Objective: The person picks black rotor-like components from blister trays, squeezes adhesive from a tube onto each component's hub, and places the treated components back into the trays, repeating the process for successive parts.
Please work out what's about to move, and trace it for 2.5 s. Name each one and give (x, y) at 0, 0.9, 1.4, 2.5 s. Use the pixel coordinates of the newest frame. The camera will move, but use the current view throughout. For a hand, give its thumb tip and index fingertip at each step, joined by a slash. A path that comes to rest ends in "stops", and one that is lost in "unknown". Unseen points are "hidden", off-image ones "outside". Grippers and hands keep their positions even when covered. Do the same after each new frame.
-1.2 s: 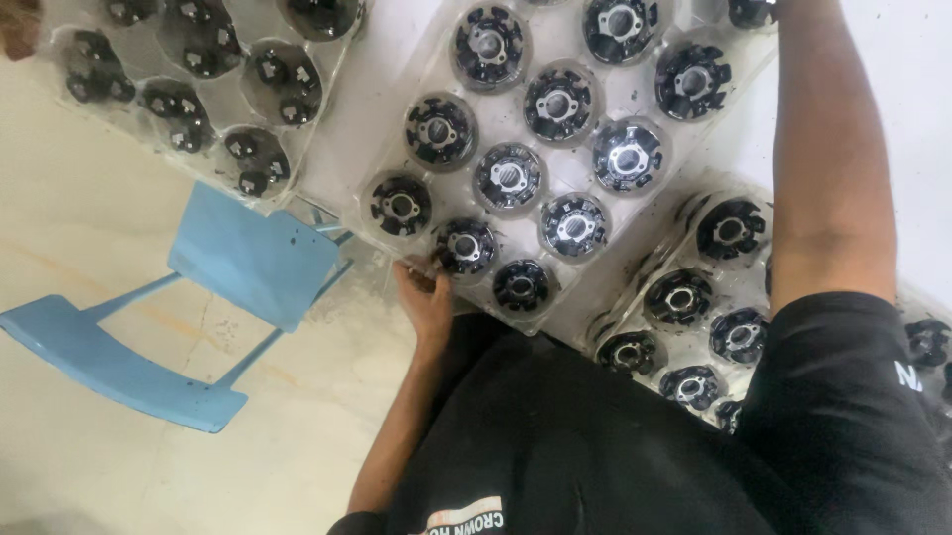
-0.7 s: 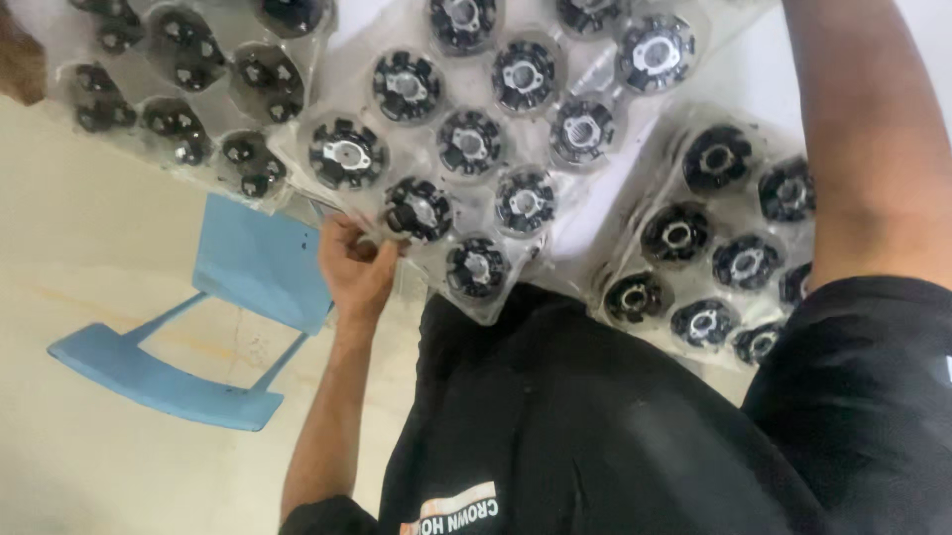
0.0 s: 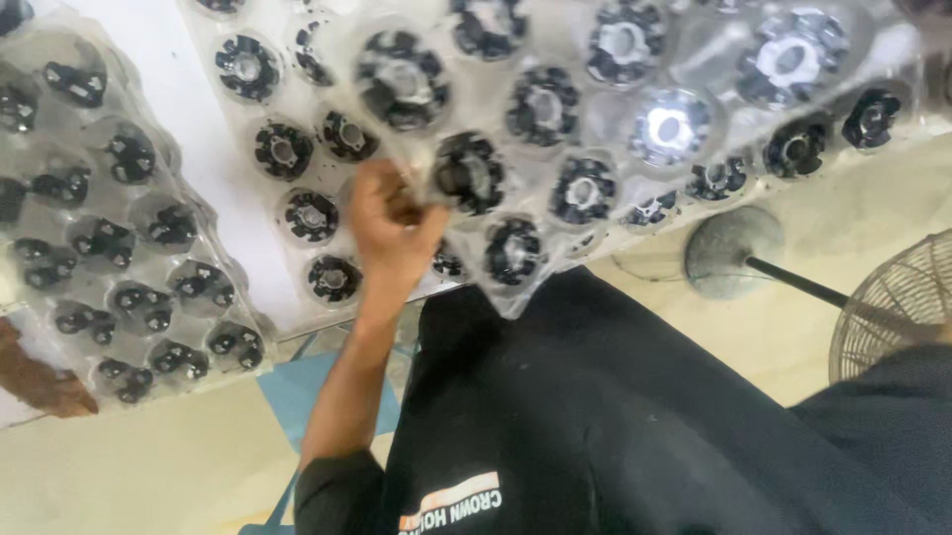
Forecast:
clear blister tray of black rotors: (625, 45) (704, 119) (694, 117) (685, 105)
blue and white adhesive tube: hidden (930, 99) (851, 233) (667, 142)
left hand: (439, 205)/(408, 174) (526, 173)/(503, 142) (485, 156)/(475, 135) (382, 249)/(369, 236)
right hand: (739, 113)/(759, 89) (896, 112)/(930, 90) (828, 192)/(849, 207) (647, 179)/(659, 141)

